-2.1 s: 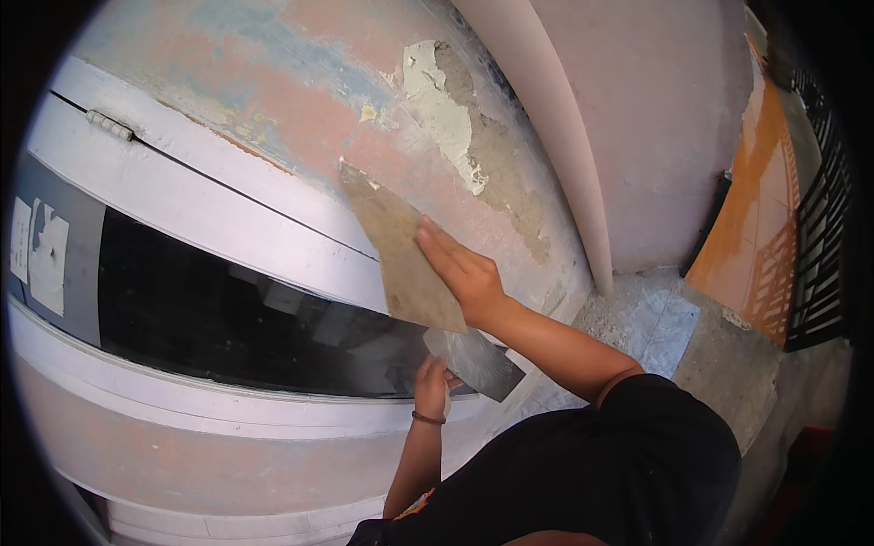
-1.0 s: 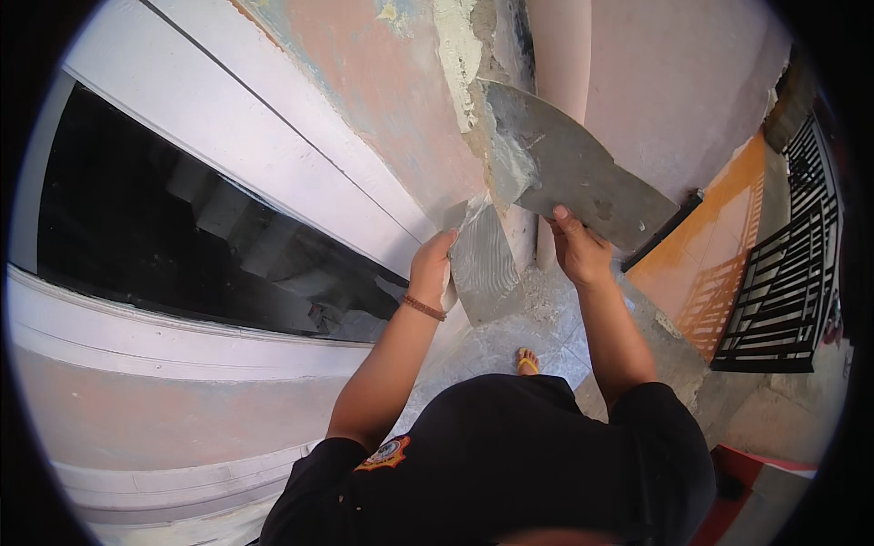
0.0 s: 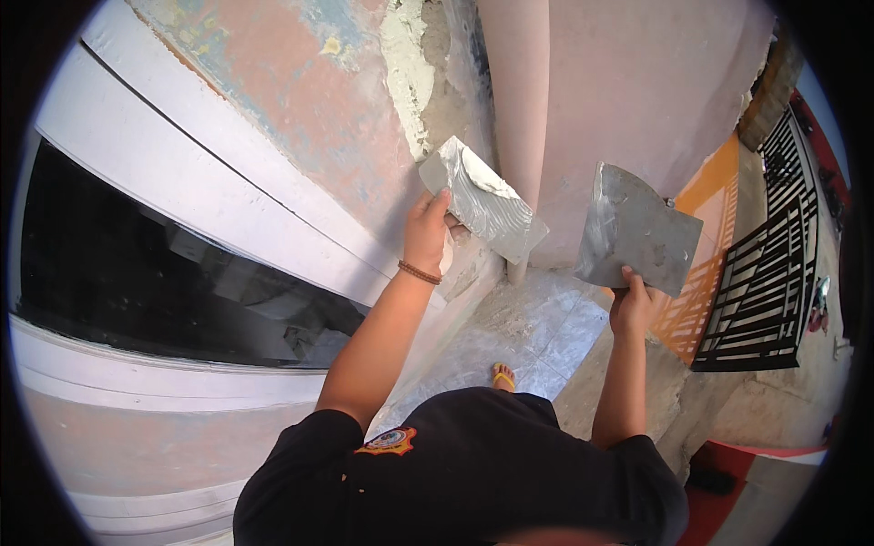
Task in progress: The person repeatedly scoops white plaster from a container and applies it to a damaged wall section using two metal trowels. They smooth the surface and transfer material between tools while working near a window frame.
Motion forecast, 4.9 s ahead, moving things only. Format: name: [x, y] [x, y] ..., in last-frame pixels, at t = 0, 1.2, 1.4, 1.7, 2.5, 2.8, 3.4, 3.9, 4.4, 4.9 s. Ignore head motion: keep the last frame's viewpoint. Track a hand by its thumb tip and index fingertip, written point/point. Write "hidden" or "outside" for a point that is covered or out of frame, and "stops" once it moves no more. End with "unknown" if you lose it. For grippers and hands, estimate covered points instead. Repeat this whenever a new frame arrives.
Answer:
large flat metal scraper sheet: [636, 235] [401, 185] [354, 235] [365, 181] [243, 182] [489, 162] [294, 462] outside outside outside
narrow rectangular metal trowel: [483, 199] [375, 339] [381, 365] [376, 344] [387, 343] [334, 366] [389, 545] outside outside outside
left hand: [445, 191]/[456, 183] [355, 333]/[357, 336] [354, 338]/[359, 342] [355, 336]/[358, 339] [363, 336]/[365, 342] [328, 380]/[327, 374] outside outside outside outside
right hand: [625, 271]/[632, 253] [402, 219]/[419, 183] [373, 259]/[372, 221] [379, 213]/[388, 170] [314, 190]/[294, 143] [468, 196]/[467, 197] [298, 462]/[296, 446] outside/[275, 543] outside outside

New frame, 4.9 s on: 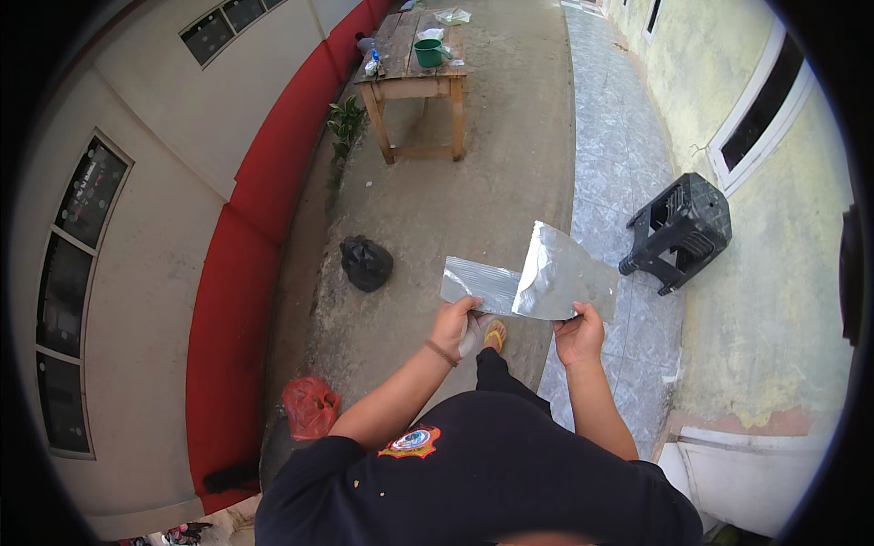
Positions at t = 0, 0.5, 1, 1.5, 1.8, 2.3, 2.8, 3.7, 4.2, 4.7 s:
large flat metal scraper sheet: [564, 276] [519, 75] [520, 24] [437, 37] [435, 35] [483, 80] [496, 138] [543, 488] outside outside
narrow rectangular metal trowel: [482, 285] [471, 90] [486, 30] [416, 40] [423, 40] [514, 85] [537, 151] [603, 487] outside outside
clear plastic plaster container: [452, 16] [452, 16] [452, 16] [452, 16] [454, 25] [429, 35] [369, 46] [287, 440] outside outside
wooden-handled putty knife: hidden hidden [457, 7] [457, 7] hidden hidden hidden [265, 434] outside outside
left hand: [479, 298]/[481, 285] [484, 96]/[486, 95] [499, 33]/[498, 33] [427, 40]/[424, 44] [436, 39]/[431, 43] [510, 80]/[507, 86] [532, 141]/[527, 151] [589, 482]/[579, 488] outside outside
right hand: [578, 300]/[575, 283] [519, 86]/[526, 86] [517, 40]/[525, 35] [497, 34]/[496, 37] [474, 24]/[475, 33] [439, 28]/[434, 33] [388, 38]/[383, 43] [283, 404]/[288, 407] outside outside

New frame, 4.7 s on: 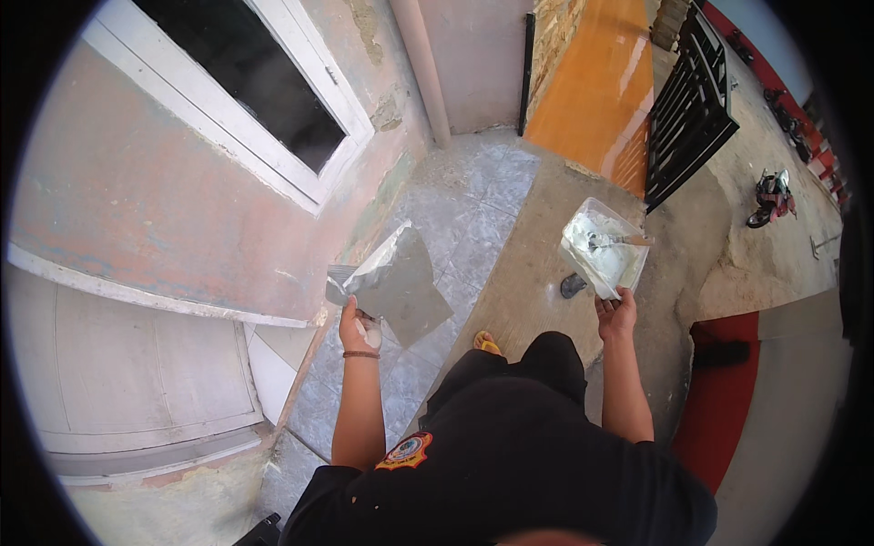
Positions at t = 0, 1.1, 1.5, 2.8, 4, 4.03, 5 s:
large flat metal scraper sheet: [399, 284] [481, 177] [511, 180] [486, 198] [481, 205] [481, 204] [490, 189]
narrow rectangular metal trowel: [339, 283] [454, 156] [470, 160] [477, 182] [474, 184] [472, 183] [491, 161]
clear plastic plaster container: [604, 247] [506, 151] stops
wooden-handled putty knife: [621, 239] [525, 183] hidden [523, 182] [516, 194] [516, 193] [519, 179]
left hand: [351, 297]/[357, 290] [458, 166]/[458, 165] [463, 161]/[464, 162] [475, 192]/[479, 195] [469, 197]/[474, 200] [469, 196]/[473, 199] [482, 170]/[488, 170]
right hand: [619, 288]/[615, 285] [528, 203]/[534, 204] [515, 192]/[513, 192] [531, 181]/[532, 181] [516, 201]/[516, 197] [517, 201]/[516, 197] [530, 192]/[526, 179]

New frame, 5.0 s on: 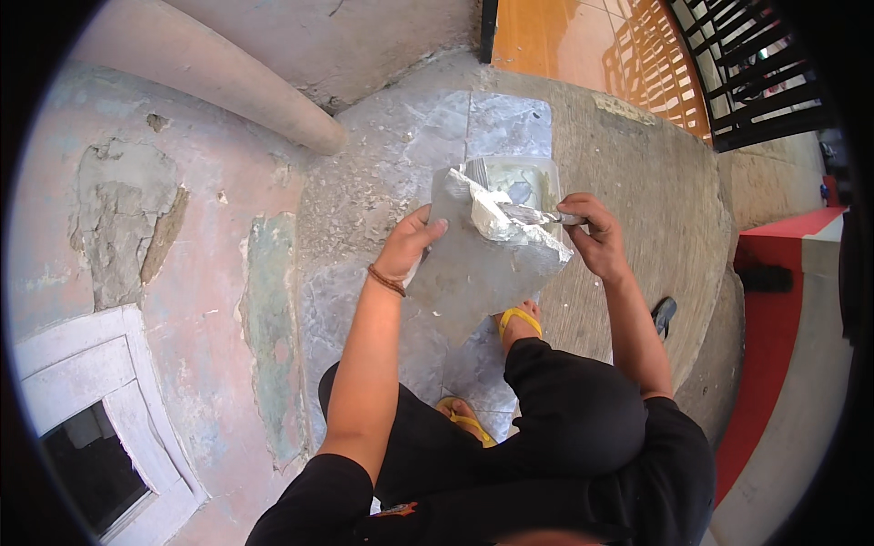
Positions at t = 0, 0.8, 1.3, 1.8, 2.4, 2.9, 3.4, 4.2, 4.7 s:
large flat metal scraper sheet: [481, 266] [445, 207] [406, 132] hidden hidden hidden hidden hidden hidden
narrow rectangular metal trowel: [457, 184] [379, 168] [280, 171] hidden hidden hidden hidden hidden hidden
left hand: [443, 222]/[457, 211] [397, 210]/[398, 196] [316, 200]/[345, 182] unknown
right hand: [571, 232]/[561, 211] [520, 254]/[521, 224] [496, 177]/[485, 159] unknown

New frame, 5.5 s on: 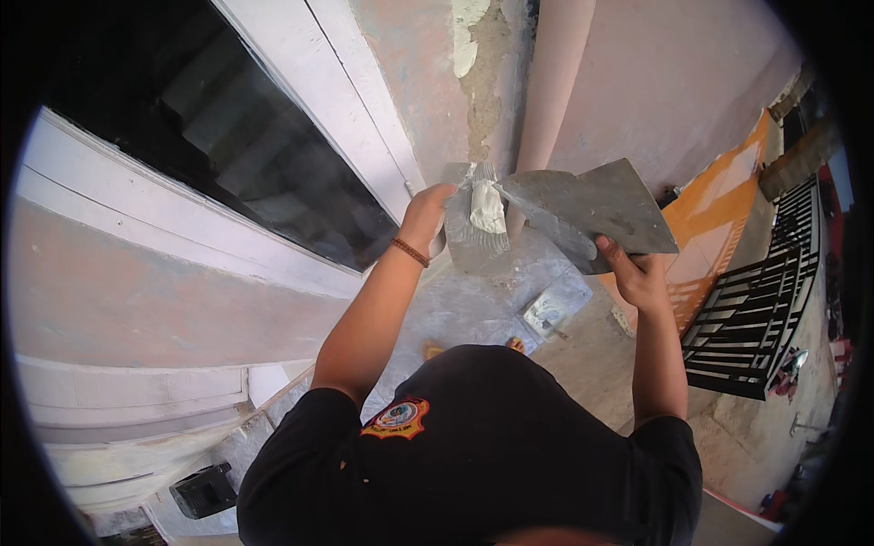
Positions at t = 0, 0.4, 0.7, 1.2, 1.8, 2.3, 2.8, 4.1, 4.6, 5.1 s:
large flat metal scraper sheet: [590, 212] [552, 239] [523, 273] [560, 249] [612, 280] [564, 154] outside outside outside [468, 65]
narrow rectangular metal trowel: [475, 218] [475, 211] [473, 208] [471, 221] [406, 241] [378, 266] [358, 252] [348, 246] stops
left hand: [451, 184]/[466, 190] [470, 201]/[469, 213] [455, 199]/[462, 209] [453, 195]/[475, 195] [392, 213]/[411, 214] [355, 250]/[374, 245] [334, 236]/[355, 230] [326, 229]/[346, 224] [330, 229]/[350, 224] [332, 232]/[353, 227]
right hand: [602, 241]/[602, 221] [571, 250]/[570, 236] [545, 277]/[529, 273] [574, 260]/[561, 256] [620, 296]/[608, 286] [562, 181]/[554, 173] [501, 19]/[529, 2] outside outside [465, 93]/[486, 56]

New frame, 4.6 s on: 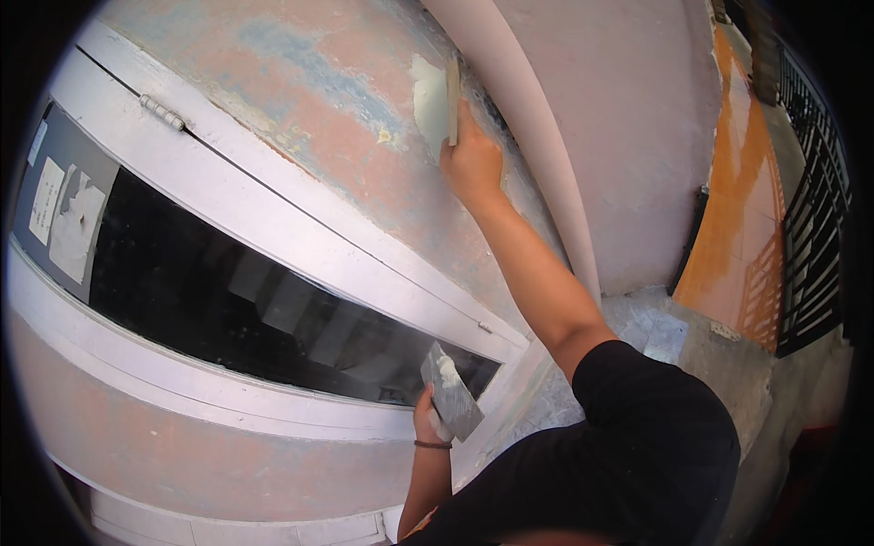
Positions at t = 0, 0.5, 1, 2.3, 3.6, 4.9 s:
large flat metal scraper sheet: [453, 98] [477, 215] [471, 281] [611, 378] [579, 394] [594, 339]
narrow rectangular metal trowel: [451, 390] [452, 392] [455, 402] [577, 386] [557, 417] [536, 321]
left hand: [428, 384]/[443, 374] [430, 386]/[447, 376] [436, 393]/[449, 386] [567, 380]/[565, 382] [554, 362]/[575, 361] [531, 338]/[528, 347]
right hand: [451, 139]/[460, 94] [487, 237]/[485, 201] [485, 301]/[482, 271] [611, 387]/[611, 386] [596, 400]/[590, 391] [588, 360]/[592, 348]

